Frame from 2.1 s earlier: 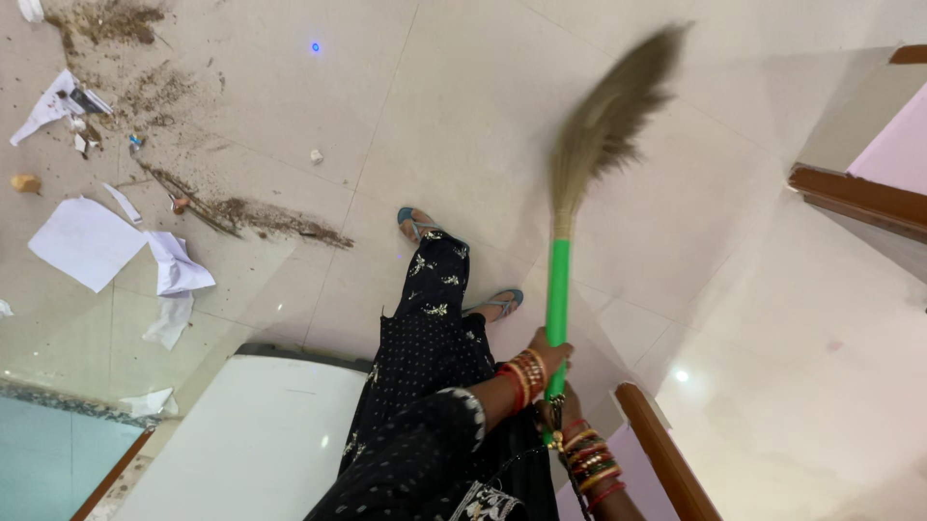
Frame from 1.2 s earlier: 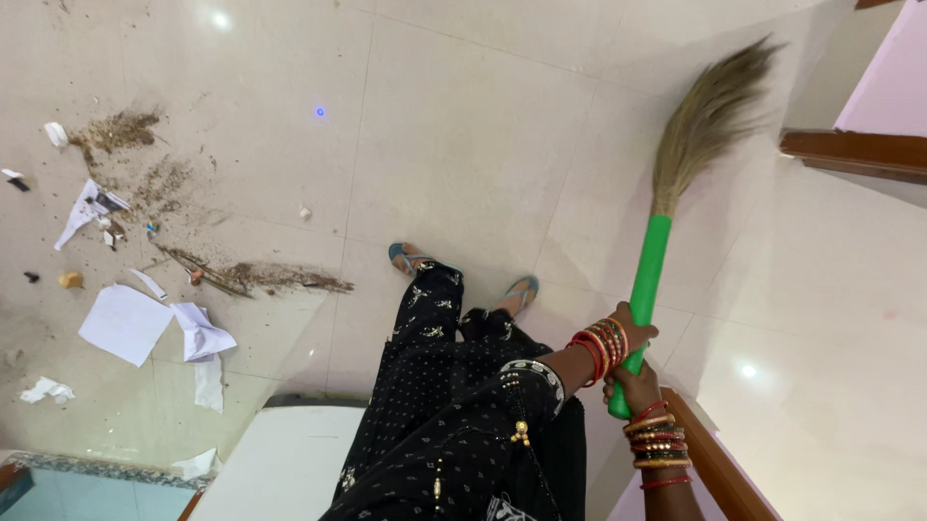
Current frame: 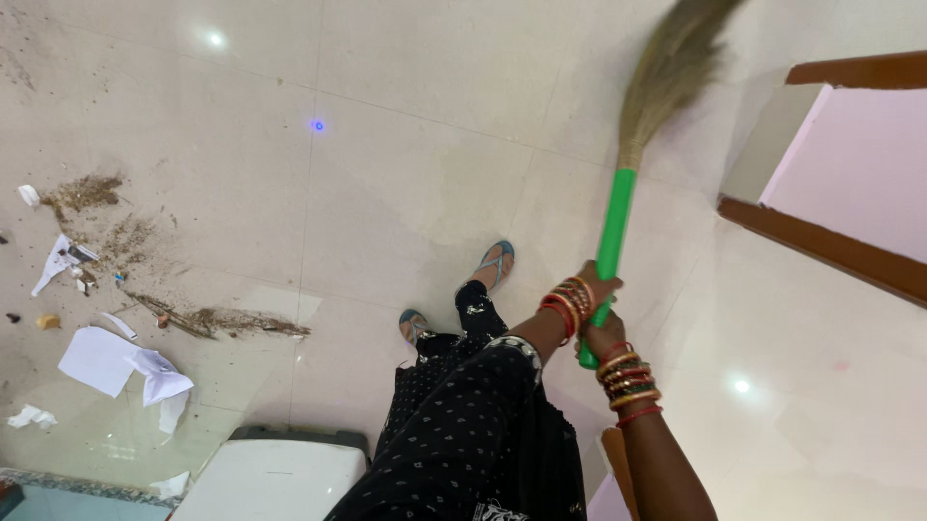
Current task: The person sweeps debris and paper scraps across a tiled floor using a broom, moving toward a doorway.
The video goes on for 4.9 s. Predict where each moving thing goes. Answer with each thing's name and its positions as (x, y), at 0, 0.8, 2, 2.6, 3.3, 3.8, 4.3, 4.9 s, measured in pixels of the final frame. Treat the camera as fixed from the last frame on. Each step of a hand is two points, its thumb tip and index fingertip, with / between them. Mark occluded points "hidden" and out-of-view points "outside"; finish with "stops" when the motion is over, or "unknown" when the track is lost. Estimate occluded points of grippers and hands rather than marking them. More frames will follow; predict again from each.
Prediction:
grass broom with green handle: (626, 174) (493, 92) outside outside outside outside outside outside
left hand: (618, 281)/(599, 272) (534, 252)/(523, 234) (334, 59)/(337, 70) outside outside outside outside outside
right hand: (580, 318)/(582, 316) (495, 304)/(512, 284) (318, 131)/(329, 124) outside outside outside outside outside

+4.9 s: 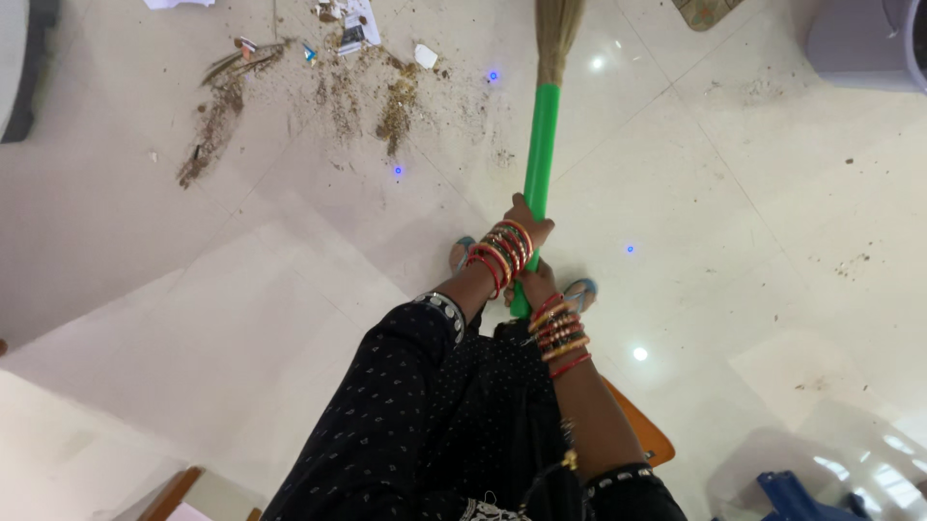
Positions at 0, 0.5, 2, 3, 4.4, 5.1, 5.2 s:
grass broom with green handle: (546, 98) (593, 71) (559, 221) (505, 215) (419, 19) (384, 103) (387, 42)
left hand: (546, 224)/(520, 208) (668, 211)/(637, 201) (681, 216)/(666, 224) (622, 218)/(601, 234) (553, 99)/(523, 114) (493, 125)/(475, 142) (503, 78)/(478, 101)
right hand: (514, 269)/(513, 266) (655, 277)/(650, 268) (726, 258)/(729, 256) (663, 259)/(664, 256) (573, 170)/(578, 172) (527, 168)/(531, 169) (533, 131)/(536, 133)

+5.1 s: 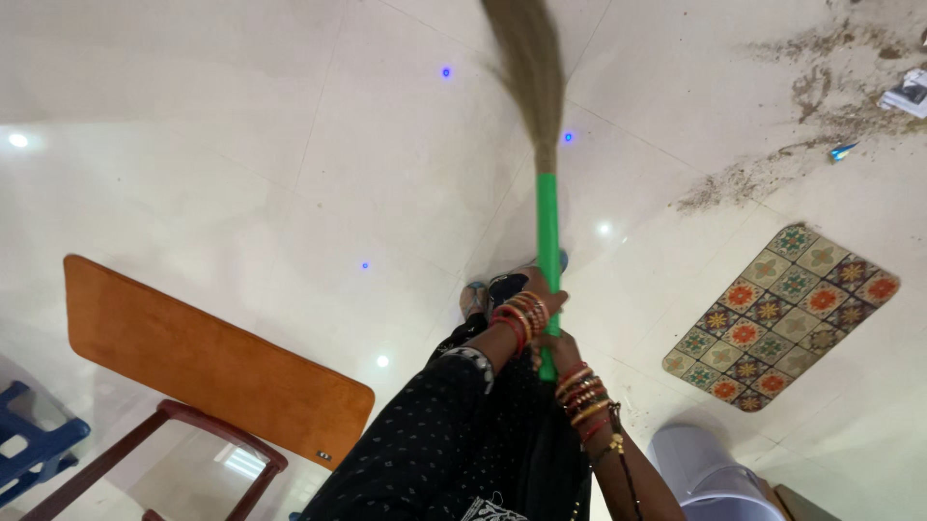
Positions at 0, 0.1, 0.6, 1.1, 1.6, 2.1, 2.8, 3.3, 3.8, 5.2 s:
grass broom with green handle: (546, 177) (603, 174) (431, 122) (528, 104) (359, 24) (485, 11) outside outside outside outside
left hand: (563, 296)/(540, 273) (604, 300)/(576, 271) (471, 270)/(445, 252) (522, 232)/(498, 206) (394, 178)/(371, 162) (468, 149)/(449, 126) (476, 69)/(445, 56) (552, 11)/outside outside outside
right hand: (538, 336)/(538, 337) (571, 338)/(570, 338) (447, 331)/(445, 328) (486, 272)/(485, 274) (368, 237)/(367, 239) (433, 182)/(428, 186) (442, 124)/(443, 127) (482, 59)/(478, 53) (513, 30)/(510, 28) outside

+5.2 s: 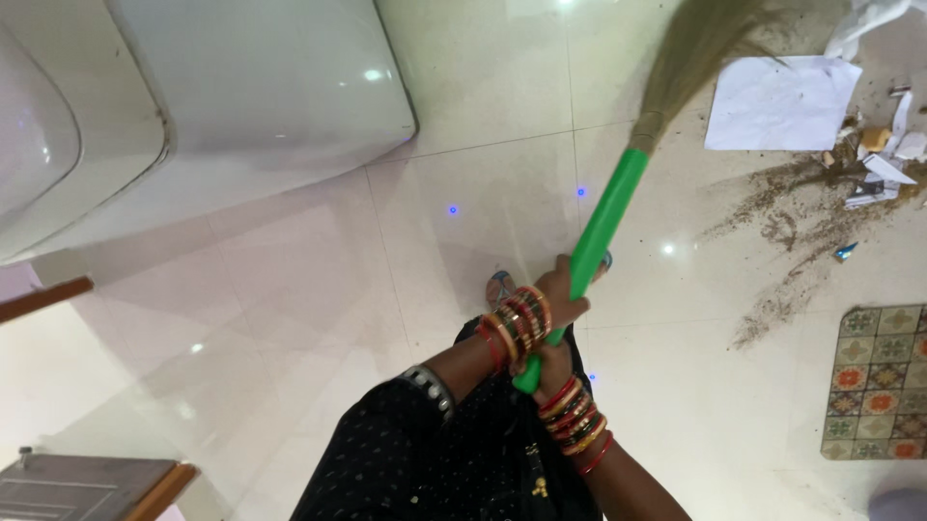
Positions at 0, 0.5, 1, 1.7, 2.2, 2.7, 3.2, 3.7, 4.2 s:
grass broom with green handle: (634, 153) (700, 117) (782, 54) (707, 223) (726, 258) (640, 335) (844, 300) (765, 310) outside
left hand: (580, 297)/(561, 264) (639, 245)/(612, 216) (703, 197)/(679, 169) (660, 365)/(640, 333) (702, 363)/(668, 332) (693, 451)/(664, 431) (835, 430)/(792, 402) (775, 420)/(723, 390) (885, 358)/(850, 331)
right hand: (532, 336)/(524, 319) (591, 281)/(588, 281) (649, 233)/(645, 233) (598, 409)/(596, 403) (672, 407)/(668, 404) (686, 520)/(682, 509) (799, 483)/(798, 480) (778, 486)/(774, 483) (874, 401)/(862, 403)

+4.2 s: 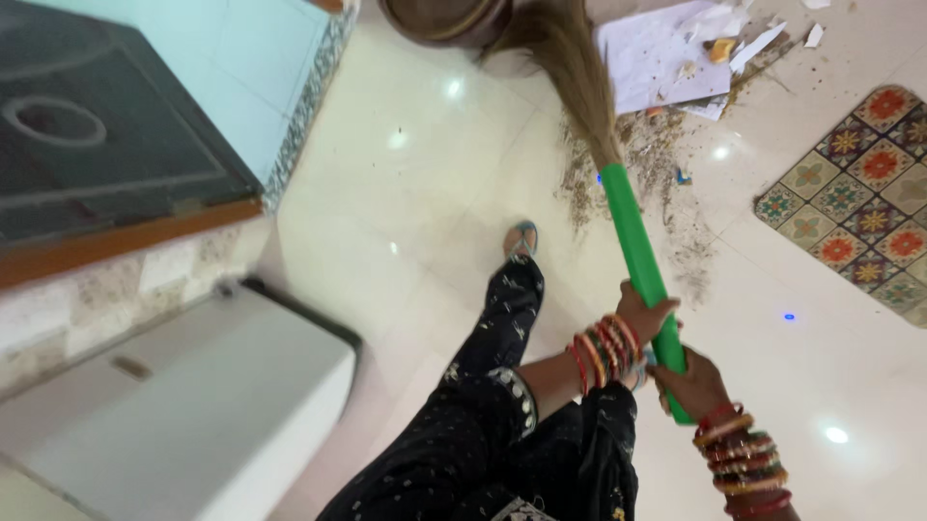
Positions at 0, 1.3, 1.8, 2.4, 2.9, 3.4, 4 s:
grass broom with green handle: (613, 171) (431, 278) (427, 141) (428, 280) (488, 247) (498, 296) (553, 381)
left hand: (672, 302)/(647, 290) (355, 319)/(351, 314) (351, 248)/(348, 245) (342, 328)/(341, 319) (387, 346)/(391, 332) (418, 344)/(416, 335) (446, 434)/(455, 414)
right hand: (649, 365)/(655, 366) (294, 307)/(294, 306) (289, 264)/(323, 264) (284, 312)/(296, 314) (322, 351)/(353, 351) (362, 335)/(375, 337) (389, 425)/(407, 426)

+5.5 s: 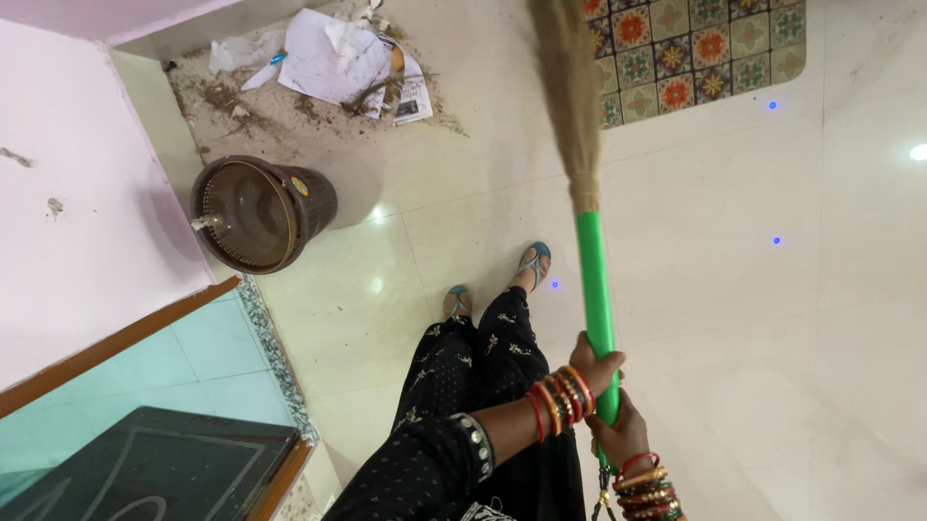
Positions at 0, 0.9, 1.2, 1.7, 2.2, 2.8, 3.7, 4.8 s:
grass broom with green handle: (588, 214) (493, 175) (374, 159) (495, 263) (359, 194) (353, 159) (360, 208) (642, 341)
left hand: (616, 345)/(601, 334) (555, 254)/(548, 252) (479, 234)/(470, 240) (546, 358)/(542, 361) (457, 291)/(444, 287) (433, 225)/(429, 233) (456, 279)/(446, 285) (651, 441)/(636, 443)
right hand: (587, 407)/(600, 383) (548, 315)/(548, 307) (482, 299)/(483, 282) (534, 410)/(541, 410) (449, 364)/(454, 345) (426, 286)/(429, 281) (455, 340)/(457, 331) (607, 462)/(602, 456)

